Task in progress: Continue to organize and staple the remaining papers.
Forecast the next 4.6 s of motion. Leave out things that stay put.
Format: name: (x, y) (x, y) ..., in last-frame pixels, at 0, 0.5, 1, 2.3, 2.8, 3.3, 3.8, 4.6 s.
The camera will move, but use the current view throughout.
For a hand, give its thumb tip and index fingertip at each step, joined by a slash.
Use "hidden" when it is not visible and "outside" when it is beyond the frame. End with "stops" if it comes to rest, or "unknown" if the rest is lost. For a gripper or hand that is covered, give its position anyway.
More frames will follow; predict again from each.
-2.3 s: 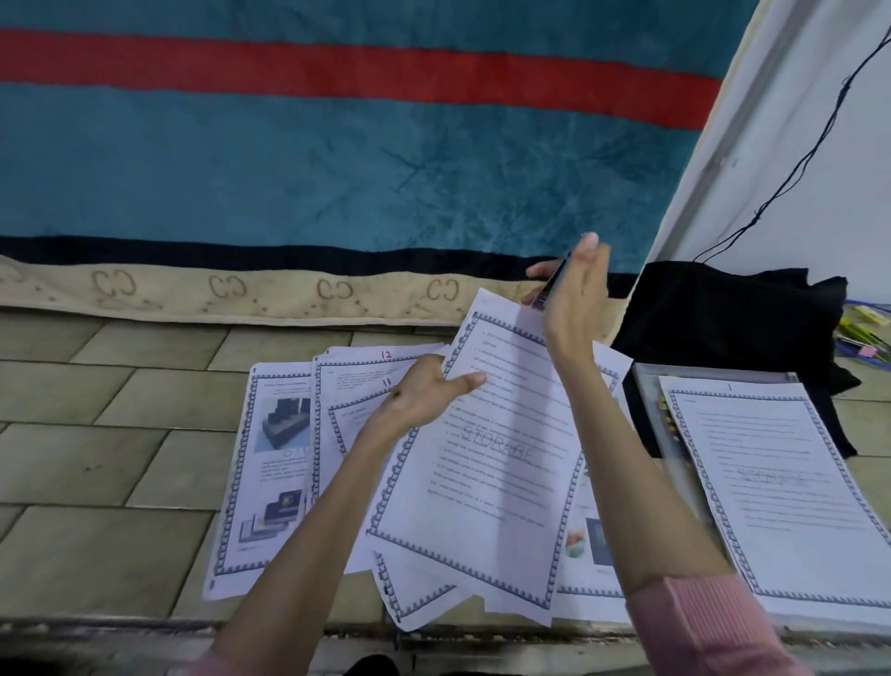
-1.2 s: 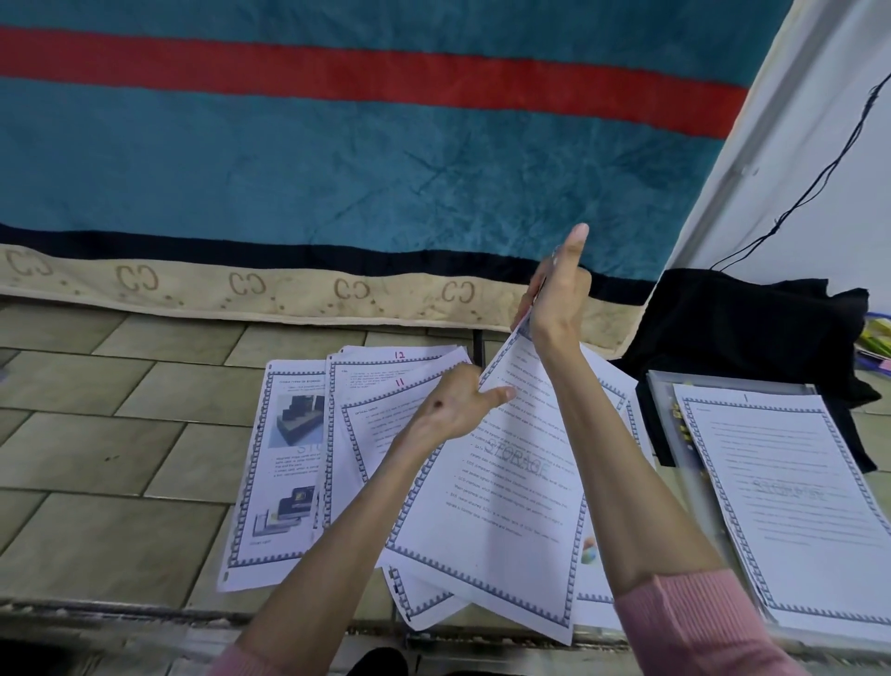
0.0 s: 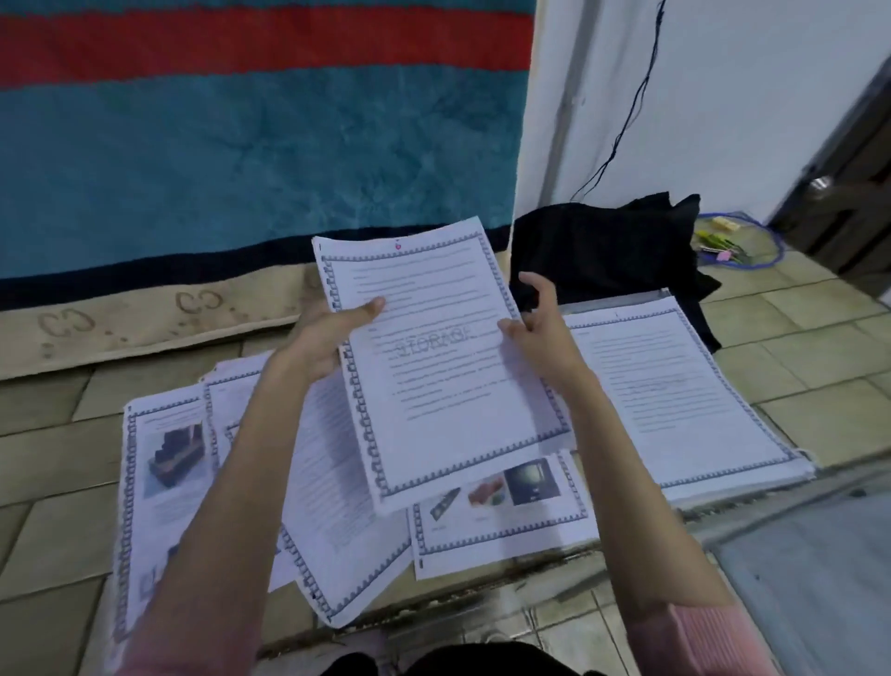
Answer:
paper packet numbered 6: (437, 355) (738, 375) (730, 370) (454, 352) stops
text page numbered 11: (341, 488) (341, 488) (341, 488) (341, 488) (339, 467) (292, 447) (374, 371) (340, 467)
printed page numbered 12: (239, 397) (239, 397) (239, 397) (239, 397) (239, 397) (256, 440) (272, 484) (244, 450)
left hand: (386, 307)/(383, 296) (623, 368)/(593, 307) (618, 390)/(603, 355) (420, 417)/(401, 391) (252, 442)/(208, 435) (179, 412)/(192, 417) (221, 434)/(197, 438) (196, 435)/(189, 433)
right hand: (509, 322)/(518, 283) (751, 361)/(722, 339) (676, 377)/(697, 356) (534, 387)/(544, 355) (330, 468)/(326, 453) (350, 404)/(367, 375) (414, 380)/(402, 375) (373, 415)/(366, 402)

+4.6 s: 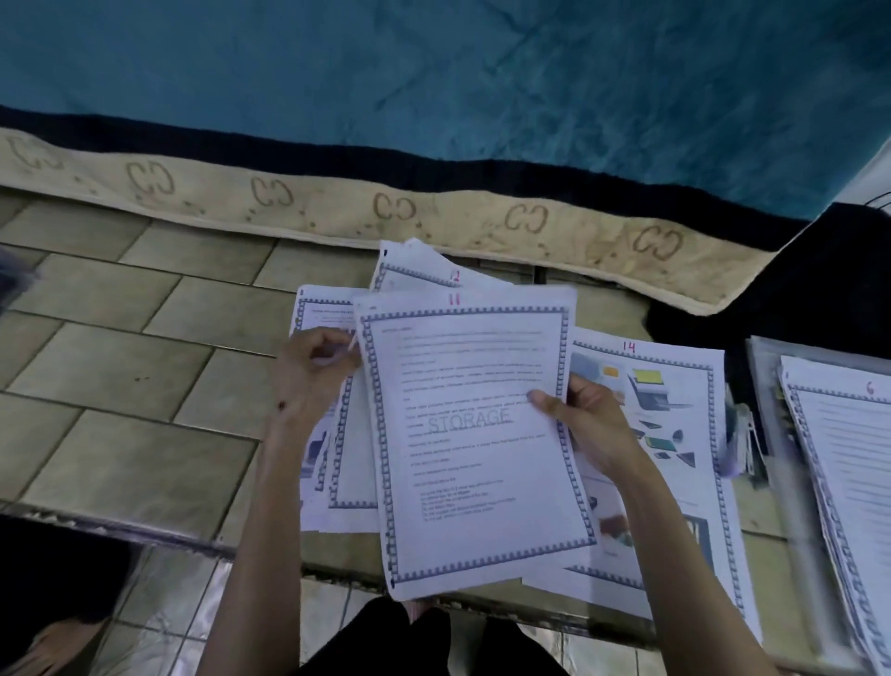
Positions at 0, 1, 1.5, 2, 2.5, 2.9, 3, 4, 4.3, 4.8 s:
text page numbered 11: (473, 429) (473, 462) (475, 449) (474, 447) (484, 449) (494, 420) (472, 374) (652, 426) (653, 428) (681, 429)
printed page numbered 12: (390, 376) (365, 444) (357, 452) (360, 447) (374, 430) (377, 491) (351, 484) (600, 592) (611, 592) (622, 610)
picture page numbered 13: (320, 411) (321, 389) (301, 352) (203, 271) (233, 232) (328, 290) (328, 299) (594, 292) (581, 308) (642, 275)
picture page numbered 14: (661, 474) (661, 474) (661, 474) (661, 474) (661, 474) (661, 474) (661, 474) (661, 474) (661, 474) (556, 393)
left hand: (356, 348)/(351, 345) (303, 357)/(321, 352) (240, 316)/(240, 316) (51, 214)/(47, 202) (50, 176)/(63, 170) (217, 251)/(229, 247) (235, 256)/(256, 261) (499, 383)/(511, 385) (561, 338)/(547, 362) (504, 339)/(510, 318)
right hand: (531, 394)/(525, 376) (519, 415)/(521, 394) (524, 401)/(523, 380) (523, 404)/(523, 382) (544, 415)/(530, 380) (552, 404)/(530, 378) (530, 369)/(511, 351) (693, 431)/(678, 424) (707, 440)/(681, 434) (722, 449)/(691, 420)

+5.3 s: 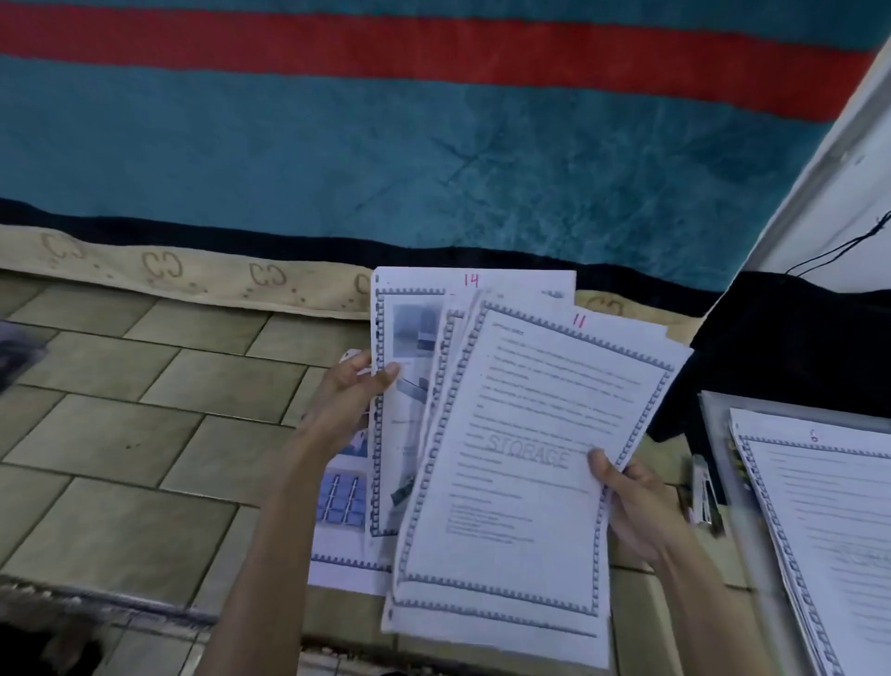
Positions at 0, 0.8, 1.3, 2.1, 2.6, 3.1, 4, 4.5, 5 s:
small metal and purple stapler: (703, 495) (703, 495) (703, 495) (703, 495) (703, 495) (703, 495) (703, 495) (703, 495) (717, 446)
text page numbered 11: (529, 457) (533, 495) (474, 454) (459, 472) (530, 278) (524, 373) (528, 399) (537, 484) (542, 494)
printed page numbered 12: (494, 624) (500, 639) (468, 616) (459, 660) hidden hidden hidden hidden hidden
picture page numbered 14: (425, 397) (550, 363) (467, 310) (441, 342) hidden hidden hidden hidden hidden
picture page numbered 15: (345, 502) (368, 435) (347, 505) hidden hidden hidden hidden hidden hidden
left hand: (397, 363)/(408, 355) (331, 410)/(328, 413) (366, 376)/(401, 401) (411, 432)/(400, 410) (444, 280)/(392, 240) (461, 377)/(451, 365) (486, 426)/(473, 409) (517, 449)/(504, 440) (515, 455)/(510, 437)
right hand: (594, 461)/(567, 437) (602, 505)/(582, 470) (533, 441)/(527, 417) (515, 450)/(513, 433) (615, 306)/(634, 285) (549, 406)/(576, 375) (559, 436)/(575, 412) (628, 452)/(635, 499) (728, 414)/(712, 430)

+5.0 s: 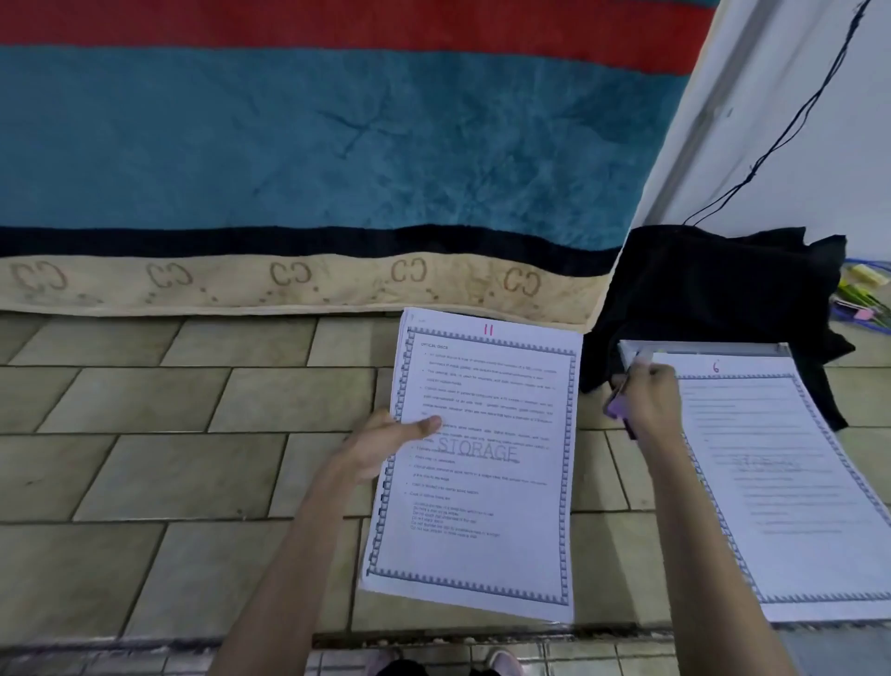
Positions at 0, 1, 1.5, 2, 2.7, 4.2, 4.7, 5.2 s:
small metal and purple stapler: (629, 387) (466, 319) (511, 268) (468, 275) (461, 274) (581, 415) stops
text page numbered 11: (477, 457) (486, 467) (478, 465) (480, 465) (485, 473) (465, 463) (757, 448) (768, 476)
left hand: (447, 424)/(445, 408) (449, 346)/(465, 358) (441, 343)/(449, 372) (453, 344)/(472, 354) (457, 344)/(474, 362) (411, 440)/(413, 425) (696, 418)/(687, 383) (721, 439)/(684, 424)
right hand: (637, 357)/(626, 373) (453, 334)/(459, 326) (515, 247)/(511, 268) (458, 254)/(468, 285) (453, 255)/(458, 289) (520, 426)/(519, 427) (851, 422)/(851, 400) (818, 469)/(838, 451)

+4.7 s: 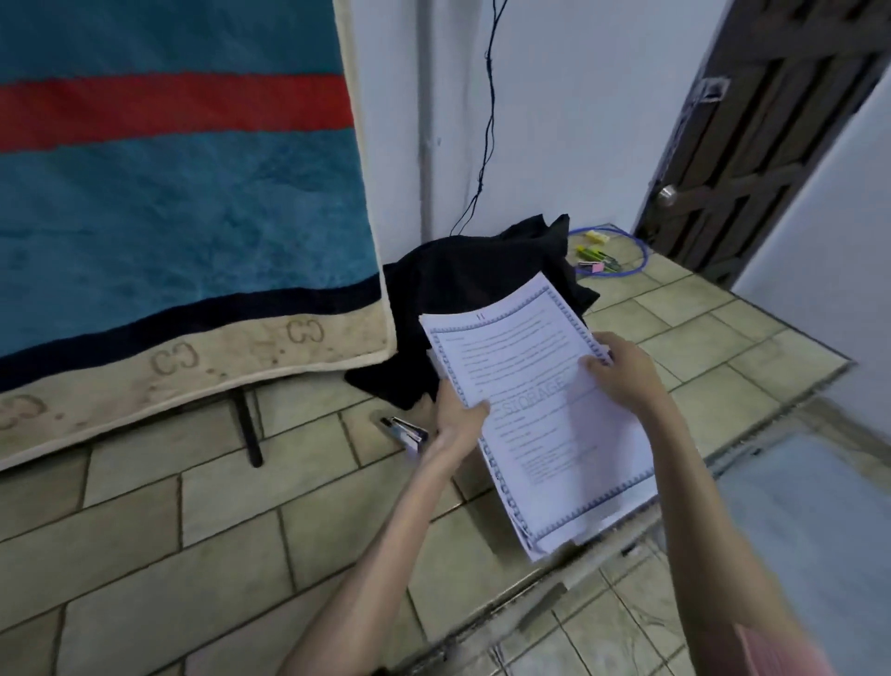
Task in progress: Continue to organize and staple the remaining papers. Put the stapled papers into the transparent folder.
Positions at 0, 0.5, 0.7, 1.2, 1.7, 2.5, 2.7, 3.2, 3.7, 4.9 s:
text page numbered 11: (536, 404) (564, 420) (566, 411) (316, 400) (216, 437) (233, 430) (242, 473) (287, 542) stops
transparent giraffe folder: (482, 426) (482, 426) (482, 426) (482, 426) (482, 426) (482, 426) (482, 426) (482, 426) (552, 417) (96, 617)
left hand: (487, 398)/(475, 371) (523, 405)/(497, 403) (535, 392)/(507, 382) (255, 400)/(229, 402) (157, 450)/(116, 432) (200, 477)/(183, 480) (215, 508)/(206, 507) (237, 579)/(189, 599) (449, 447)/(437, 439) outside
right hand: (587, 358)/(585, 340) (595, 399)/(606, 378) (586, 395)/(610, 365) (373, 407)/(374, 387) (288, 437)/(283, 394) (291, 448)/(289, 433) (327, 443)/(332, 413) (368, 530)/(360, 509) (529, 403)/(544, 380) (223, 548)/(227, 542)

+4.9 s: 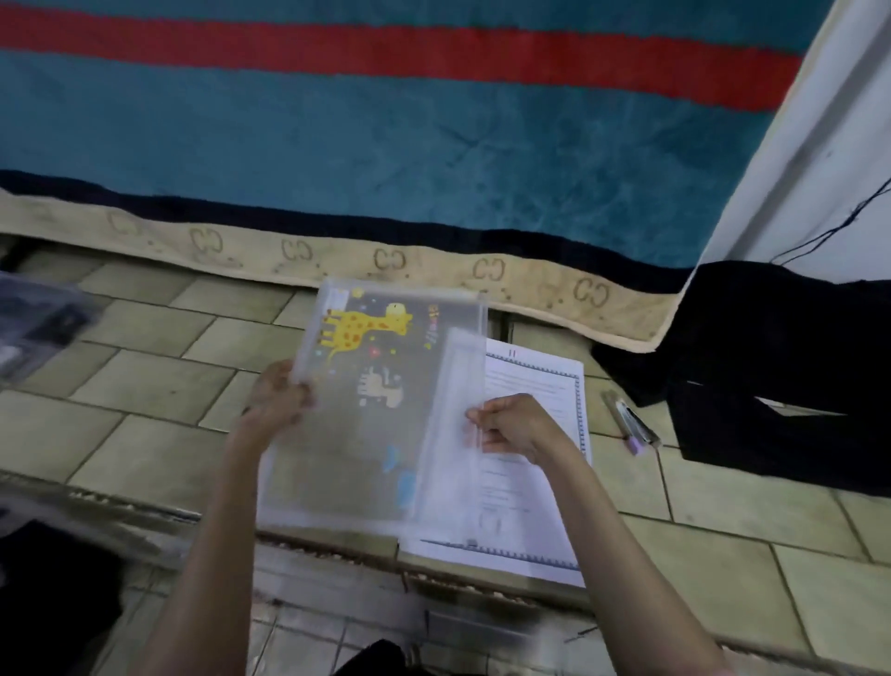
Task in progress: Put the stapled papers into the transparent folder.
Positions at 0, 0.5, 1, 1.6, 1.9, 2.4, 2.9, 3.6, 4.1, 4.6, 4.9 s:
text page numbered 11: (508, 460) (508, 460) (508, 460) (508, 460) (508, 460) (514, 452) (542, 436) (520, 410) (495, 421) (478, 421) (474, 424)
transparent giraffe folder: (376, 411) (354, 420) (353, 422) (354, 422) (360, 415) (359, 416) (353, 414) (343, 420) (320, 421) stops
left hand: (312, 384)/(312, 370) (413, 377)/(416, 359) (411, 392)/(409, 376) (431, 353)/(418, 369) (417, 366)/(420, 380) (415, 371)/(423, 370) (421, 367)/(420, 360) (435, 399)/(443, 380) (381, 416)/(414, 377) (383, 412)/(414, 373) (407, 420)/(418, 377)
right hand: (467, 418)/(471, 416) (452, 394)/(432, 402) (450, 410)/(448, 395) (448, 421)/(431, 375) (467, 421)/(467, 391) (547, 431)/(574, 441) (585, 428)/(583, 416) (548, 405)/(549, 403) (532, 422)/(542, 423) (529, 418)/(530, 403) (524, 423)/(553, 390)

